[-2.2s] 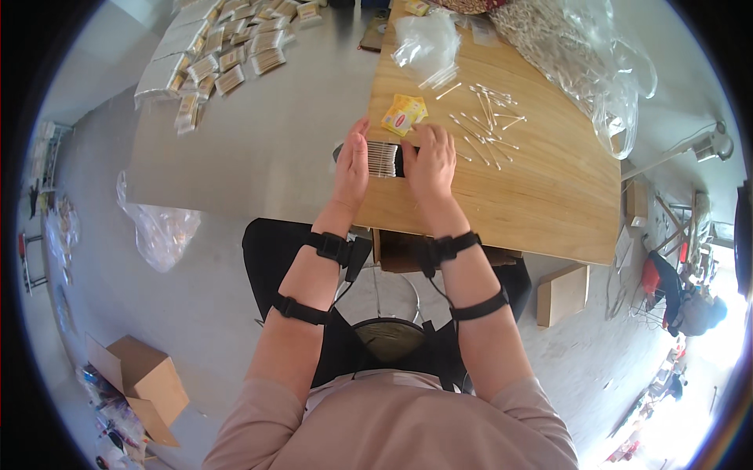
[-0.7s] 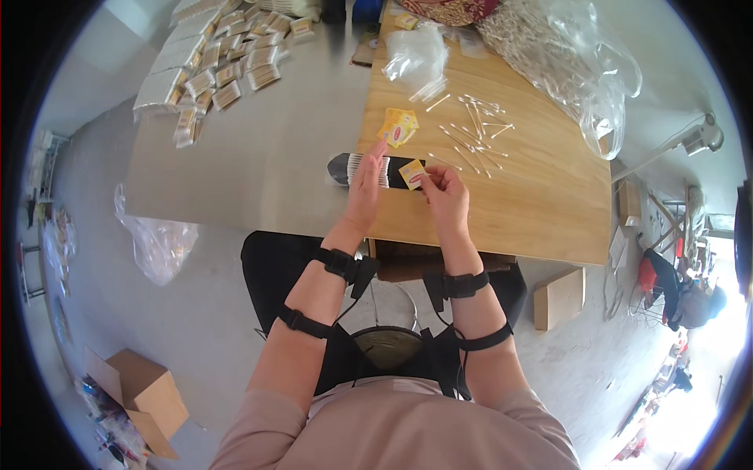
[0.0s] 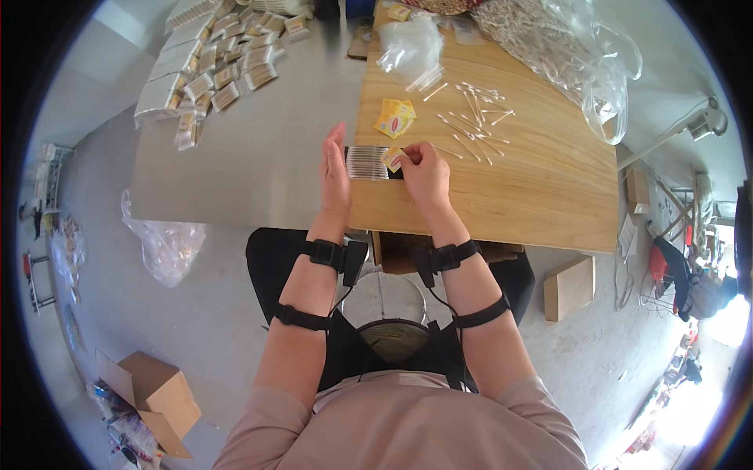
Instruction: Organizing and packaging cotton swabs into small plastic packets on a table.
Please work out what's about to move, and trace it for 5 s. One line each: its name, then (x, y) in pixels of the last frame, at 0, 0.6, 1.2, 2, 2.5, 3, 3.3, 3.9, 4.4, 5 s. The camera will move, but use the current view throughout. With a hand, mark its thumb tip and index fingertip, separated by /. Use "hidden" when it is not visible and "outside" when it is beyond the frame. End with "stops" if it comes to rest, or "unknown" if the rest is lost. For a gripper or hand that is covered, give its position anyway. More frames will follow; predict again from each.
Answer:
small yellow label card: (394, 159) (380, 160) (364, 162) stops
right hand: (401, 157)/(406, 153) (391, 160)/(394, 158) (376, 155)/(379, 153) (429, 173)/(440, 167) (474, 178)/(488, 167) (468, 182)/(482, 172) (468, 179)/(482, 168) (470, 183)/(484, 172) stops

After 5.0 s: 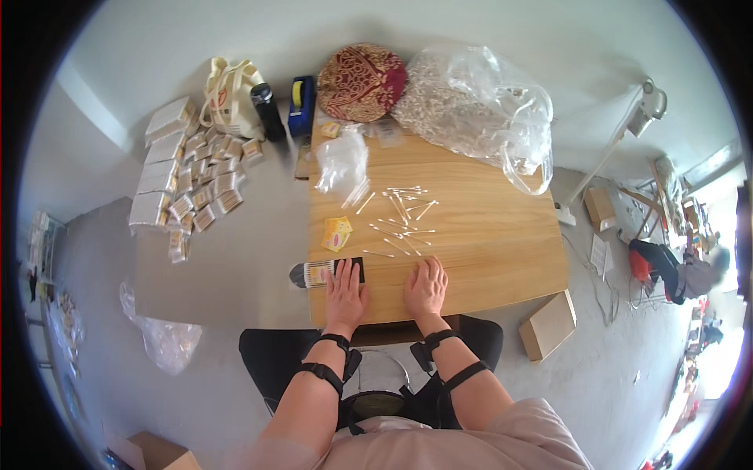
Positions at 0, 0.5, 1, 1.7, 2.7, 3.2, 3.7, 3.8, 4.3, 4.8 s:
right hand: (413, 272)/(422, 260) (413, 273)/(422, 260) (412, 271)/(421, 258) (410, 271)/(419, 256) (393, 229)/(397, 228) (408, 249)/(412, 244) (416, 254)/(422, 249) (415, 256)/(420, 250) (397, 272)/(400, 265) (408, 226)/(411, 221)

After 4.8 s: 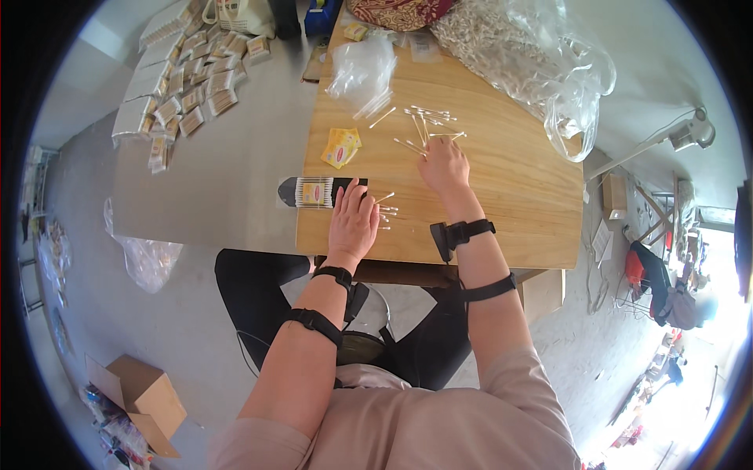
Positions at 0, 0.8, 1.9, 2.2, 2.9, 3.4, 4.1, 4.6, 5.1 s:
bunch of loose cotton swabs: (429, 132) (425, 119) (436, 125) (428, 123) (430, 117) (447, 118) (385, 209) (386, 214) (389, 221)
right hand: (425, 153)/(429, 149) (395, 125)/(393, 119) (451, 139)/(449, 134) (432, 131)/(437, 121) (438, 124)/(440, 118) (447, 128)/(452, 124) (384, 202)/(384, 194) (398, 175)/(394, 159) (375, 186)/(367, 163)

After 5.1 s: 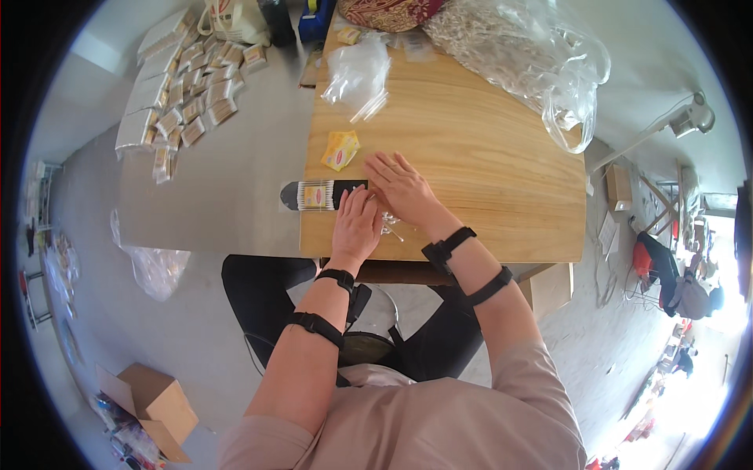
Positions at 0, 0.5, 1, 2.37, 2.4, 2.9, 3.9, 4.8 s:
round red and gold cushion: (389, 11) (389, 11) (389, 11) outside outside outside (155, 25) (176, 35)
left hand: (378, 212)/(376, 201) (371, 209)/(367, 193) (369, 210)/(368, 197) (390, 223)/(384, 203) (395, 222)/(390, 201) (387, 220)/(379, 201) (402, 213)/(396, 193) (390, 246)/(383, 217)
right hand: (376, 188)/(367, 166) (365, 187)/(357, 162) (407, 163)/(410, 137) (412, 16)/(417, 12) (421, 11)/(426, 8) outside (164, 53)/(166, 47) (405, 7)/outside

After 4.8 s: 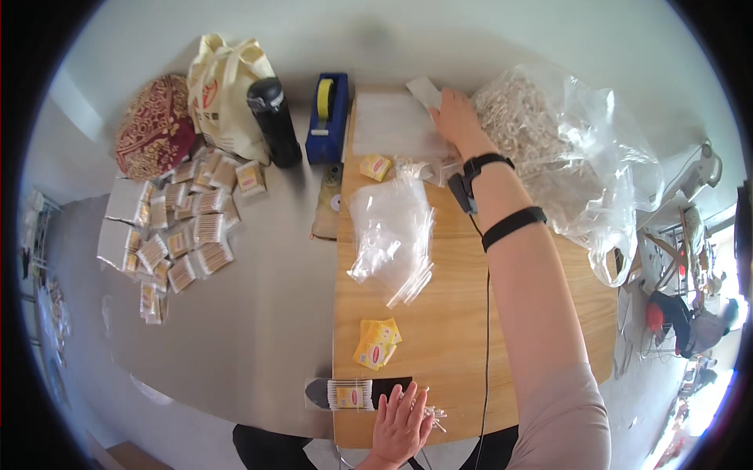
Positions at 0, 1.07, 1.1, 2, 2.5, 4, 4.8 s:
white tissue: (428, 96) (526, 223) (530, 256) (489, 337) (545, 281) (464, 338) (632, 350)
left hand: (430, 418)/(422, 393) (424, 400)/(419, 378) (424, 398)/(419, 378) (420, 384)/(419, 366) (409, 390)/(409, 372) (405, 384)/(407, 368) (407, 384)/(410, 368)
right hand: (430, 109)/(442, 92) (506, 203)/(521, 167) (507, 229)/(521, 192) (459, 314)/(449, 289) (503, 273)/(500, 250) (428, 335)/(421, 314) (618, 353)/(624, 343)

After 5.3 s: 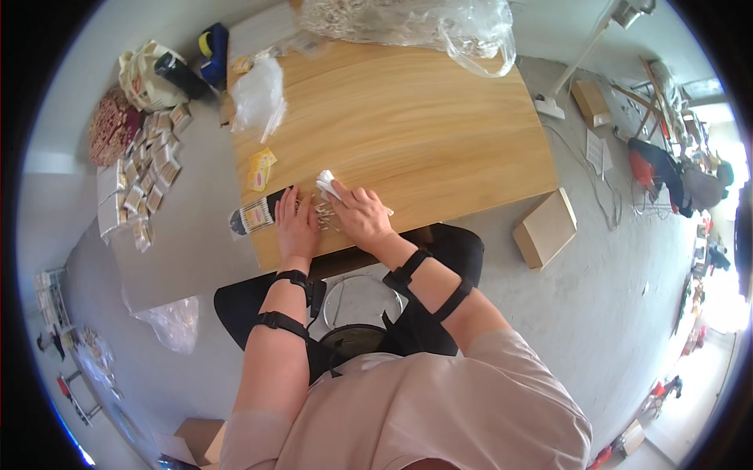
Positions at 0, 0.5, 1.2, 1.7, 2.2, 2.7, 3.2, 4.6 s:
white tissue: (329, 186) (586, 193) (313, 107) (483, 78) (519, 135) (282, 2) (261, 16) (261, 16)
left hand: (311, 208)/(310, 193) (323, 200)/(322, 184) (314, 212)/(311, 197) (308, 216)/(305, 200) (318, 210)/(314, 195) (325, 207)/(321, 193) (318, 202)/(314, 188) (311, 197)/(299, 182)
right hand: (341, 215)/(329, 196) (584, 199)/(586, 195) (325, 129)/(309, 117) (482, 86)/(481, 73) (524, 130)/(519, 125) (293, 15)/(292, 19) (402, 158)/(409, 141) (403, 156)/(409, 142)

